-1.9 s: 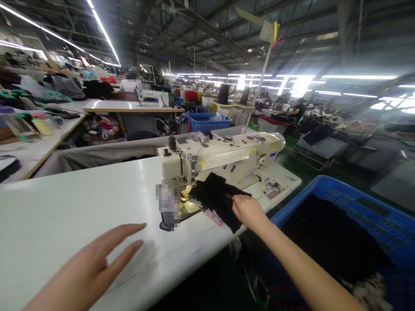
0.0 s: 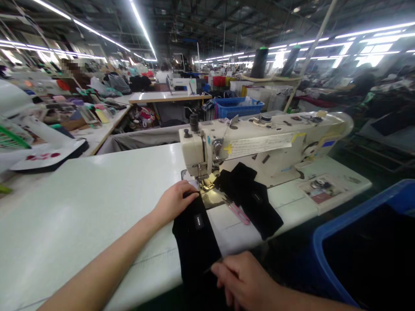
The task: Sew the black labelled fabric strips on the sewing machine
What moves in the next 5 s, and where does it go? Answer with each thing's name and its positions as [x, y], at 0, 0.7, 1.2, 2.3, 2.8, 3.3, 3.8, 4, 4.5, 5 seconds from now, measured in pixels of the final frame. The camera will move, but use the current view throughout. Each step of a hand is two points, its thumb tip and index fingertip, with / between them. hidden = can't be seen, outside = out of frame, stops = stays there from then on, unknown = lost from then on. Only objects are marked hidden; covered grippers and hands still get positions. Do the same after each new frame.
black labelled fabric strip: [197, 239] [196, 227] [195, 223] [195, 221] [194, 215] [192, 205] [190, 188] [189, 185] [185, 177] [182, 171]
left hand: [197, 194]/[197, 194] [198, 196]/[203, 192] [198, 194]/[203, 191] [197, 195]/[202, 188] [196, 192]/[202, 185] [192, 184]/[196, 184] [200, 222]/[209, 213] [199, 216]/[206, 206] [197, 203]/[204, 195] [196, 194]/[201, 190]
right hand: [209, 265]/[217, 286] [221, 250]/[214, 246] [222, 246]/[214, 245] [220, 249]/[211, 245] [216, 241]/[208, 236] [212, 225]/[207, 223] [208, 211]/[204, 209] [207, 207]/[204, 204] [212, 213]/[206, 209] [237, 206]/[230, 203]

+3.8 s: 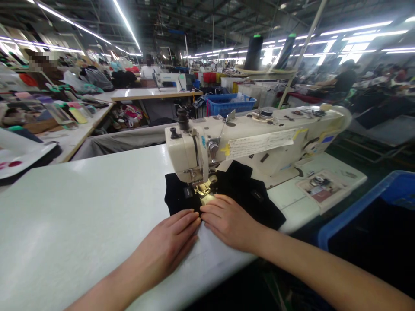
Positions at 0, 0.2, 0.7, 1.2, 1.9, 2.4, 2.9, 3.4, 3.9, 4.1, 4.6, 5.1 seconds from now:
black labelled fabric strip: [182, 198] [182, 194] [176, 185] [172, 177] [173, 176] [169, 172] stops
black labelled fabric strip: [257, 203] [257, 203] [257, 203] [257, 203] [246, 196] [247, 192] [200, 250] [190, 249] [193, 249] [194, 249] [192, 242] [195, 247]
left hand: [196, 238]/[206, 224] [195, 229]/[203, 216] [192, 213]/[199, 204] [190, 204]/[196, 197] [189, 202]/[197, 195] [198, 208]/[201, 205] [197, 203]/[207, 218] [189, 202]/[182, 206] [194, 201]/[195, 200] [193, 208]/[198, 203] [194, 202]/[199, 199] [195, 204]/[199, 199]
right hand: [206, 222]/[201, 220] [204, 217]/[200, 214] [209, 225]/[203, 221] [238, 216]/[230, 211] [242, 212]/[248, 201] [256, 202]/[252, 198] [222, 280]/[215, 268] [212, 258]/[224, 271] [204, 263]/[218, 306] [207, 274]/[225, 294] [221, 268]/[214, 262] [223, 272]/[217, 266]

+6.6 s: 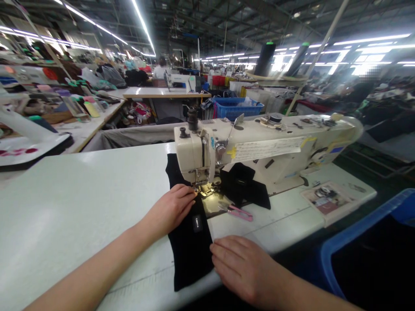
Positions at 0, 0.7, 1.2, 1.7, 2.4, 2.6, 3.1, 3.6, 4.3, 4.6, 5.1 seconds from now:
black labelled fabric strip: [192, 241] [192, 236] [189, 228] [188, 216] [184, 193] [183, 189] [178, 177] [174, 171] [174, 171] [176, 176] [175, 176]
left hand: [195, 201]/[201, 198] [194, 205]/[199, 196] [193, 200]/[198, 192] [190, 193]/[193, 190] [196, 229]/[203, 219] [195, 222]/[202, 213] [192, 205]/[199, 200] [191, 198]/[197, 195] [190, 197]/[197, 192] [188, 205]/[197, 200] [188, 207]/[197, 201]
right hand: [218, 270]/[212, 266] [216, 274]/[211, 265] [213, 266]/[207, 255] [207, 247]/[204, 242] [203, 223]/[201, 218] [207, 220]/[202, 215] [236, 211]/[229, 209] [251, 198]/[246, 191] [249, 199]/[245, 195] stops

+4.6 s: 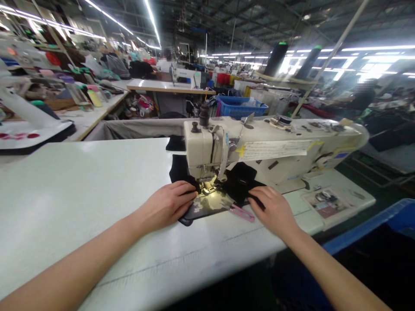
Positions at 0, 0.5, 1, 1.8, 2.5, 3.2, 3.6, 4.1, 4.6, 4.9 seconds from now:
black labelled fabric strip: [243, 188] [243, 188] [243, 188] [243, 188] [243, 188] [243, 188] [243, 188] [243, 188] [247, 186] [258, 205]
black labelled fabric strip: [243, 172] [243, 172] [243, 172] [243, 172] [243, 172] [243, 172] [243, 172] [243, 172] [243, 172] [258, 196]
left hand: [191, 200]/[200, 196] [191, 202]/[200, 197] [194, 199]/[200, 191] [193, 199]/[201, 190] [193, 198]/[201, 189] [191, 200]/[198, 190] [189, 202]/[194, 194] [191, 198]/[196, 186] [214, 205]/[208, 218] [238, 201]/[237, 214]
right hand: [251, 198]/[247, 195] [252, 197]/[247, 195] [252, 197]/[249, 195] [252, 197]/[249, 195] [252, 197]/[248, 195] [253, 197]/[248, 195] [253, 198]/[251, 196] [259, 199]/[251, 194] [261, 193]/[255, 189] [251, 234]/[238, 226]

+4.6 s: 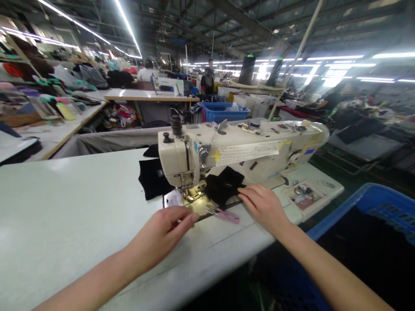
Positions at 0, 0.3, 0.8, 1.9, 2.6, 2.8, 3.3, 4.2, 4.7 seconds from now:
black labelled fabric strip: [227, 190] [235, 207] [234, 233] [194, 263] [179, 255] [179, 256] [179, 251] [177, 247] [177, 243]
black labelled fabric strip: [231, 176] [242, 199] [247, 208] [244, 195] stops
left hand: [195, 213]/[191, 228] [220, 206]/[220, 219] [221, 219]/[218, 218] [186, 243]/[194, 246] [187, 203]/[187, 206] [185, 202]/[186, 204] [181, 209]/[188, 204] [180, 206]/[188, 202] [180, 208]/[186, 200]
right hand: [243, 195]/[237, 192] [232, 237]/[221, 232] [249, 213]/[244, 202] [198, 269]/[197, 266] [188, 268]/[197, 310] [193, 274]/[209, 306] [203, 278]/[197, 264] [201, 275]/[193, 259] [204, 277]/[196, 264]

